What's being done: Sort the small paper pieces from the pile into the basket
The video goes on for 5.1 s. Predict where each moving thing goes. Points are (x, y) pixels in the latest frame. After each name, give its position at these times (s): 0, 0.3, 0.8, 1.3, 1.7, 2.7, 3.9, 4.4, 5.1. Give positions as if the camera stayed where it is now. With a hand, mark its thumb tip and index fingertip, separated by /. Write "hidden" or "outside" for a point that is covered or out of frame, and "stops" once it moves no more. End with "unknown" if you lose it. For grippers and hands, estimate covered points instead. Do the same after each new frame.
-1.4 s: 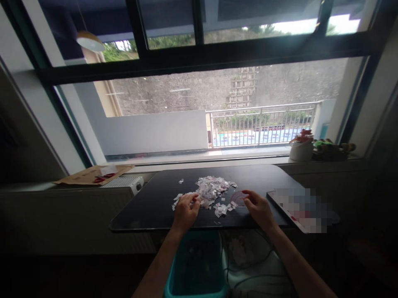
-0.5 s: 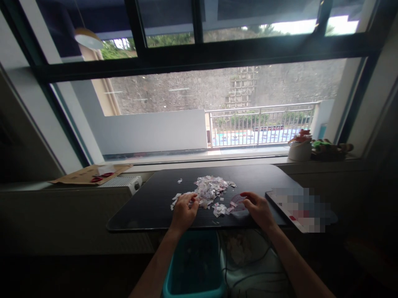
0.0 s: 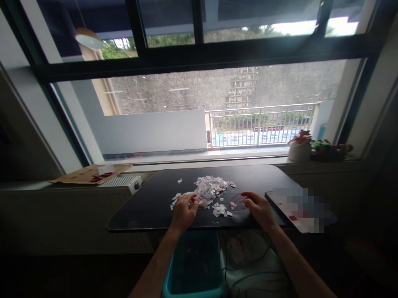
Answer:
clear pink plastic protractor: (238, 202) (243, 197) (242, 199) (240, 204) (239, 208) (237, 208) (237, 210) (240, 212) (236, 208)

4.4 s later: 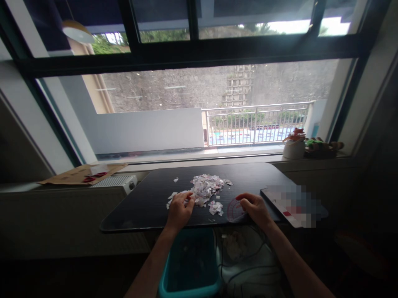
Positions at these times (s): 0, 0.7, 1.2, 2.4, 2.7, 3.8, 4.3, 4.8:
clear pink plastic protractor: (235, 209) (231, 206) (231, 207) (231, 208) (219, 212) (216, 213) (246, 197) (226, 196)
right hand: (241, 201)/(236, 200) (238, 201)/(232, 198) (238, 201)/(232, 198) (236, 201)/(233, 200) (226, 207)/(222, 205) (220, 213)/(216, 211) (251, 195)/(247, 192) (228, 194)/(228, 190)

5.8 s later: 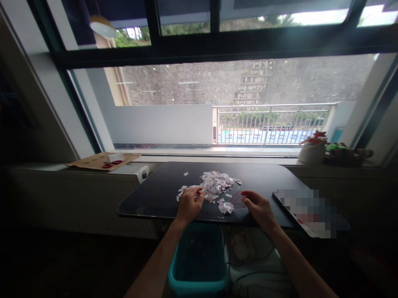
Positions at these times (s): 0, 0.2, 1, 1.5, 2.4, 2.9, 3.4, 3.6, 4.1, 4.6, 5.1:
clear pink plastic protractor: (241, 200) (245, 200) (245, 201) (248, 200) (244, 202) (246, 206) (249, 204) (245, 204) (238, 204) (239, 204) (249, 207)
right hand: (243, 198)/(241, 194) (248, 197)/(247, 194) (250, 199)/(247, 195) (253, 198)/(251, 195) (250, 201)/(247, 197) (251, 203)/(247, 200) (253, 201)/(250, 198) (251, 202)/(248, 198) (244, 201)/(241, 196) (246, 201)/(243, 195) (254, 203)/(251, 197)

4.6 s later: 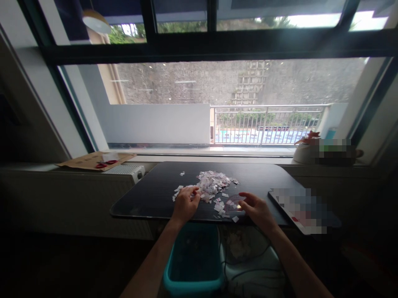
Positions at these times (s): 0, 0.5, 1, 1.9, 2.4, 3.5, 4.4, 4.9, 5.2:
clear pink plastic protractor: (236, 204) (245, 206) (244, 208) (243, 198) (238, 197) (246, 204) (246, 210) (235, 207) (239, 208)
right hand: (242, 200)/(240, 194) (250, 202)/(247, 197) (249, 204)/(245, 198) (250, 197)/(249, 191) (246, 197)/(244, 190) (253, 203)/(250, 196) (252, 207)/(248, 201) (242, 203)/(239, 196) (245, 204)/(242, 197)

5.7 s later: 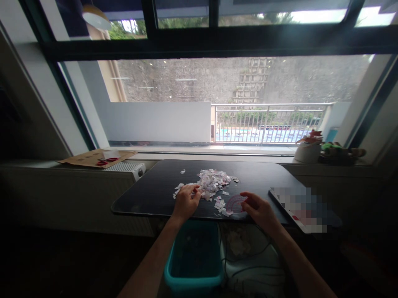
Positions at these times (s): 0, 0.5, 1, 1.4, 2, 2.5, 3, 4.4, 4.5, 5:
clear pink plastic protractor: (235, 205) (242, 203) (242, 202) (242, 201) (235, 201) (233, 203) (238, 203) (238, 203) (238, 203) (232, 207)

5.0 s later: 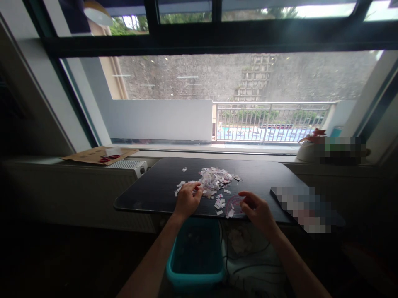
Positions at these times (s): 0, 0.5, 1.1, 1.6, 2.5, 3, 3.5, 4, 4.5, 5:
clear pink plastic protractor: (234, 205) (238, 206) (234, 206) (234, 207) (237, 198) (242, 201) (234, 202) (247, 195) (243, 210) (235, 209)
right hand: (242, 203)/(238, 196) (244, 202)/(240, 196) (240, 203)/(237, 196) (241, 204)/(237, 197) (243, 197)/(241, 190) (249, 199)/(248, 192) (239, 200)/(238, 193) (251, 197)/(250, 188) (247, 213)/(244, 203) (238, 213)/(234, 203)

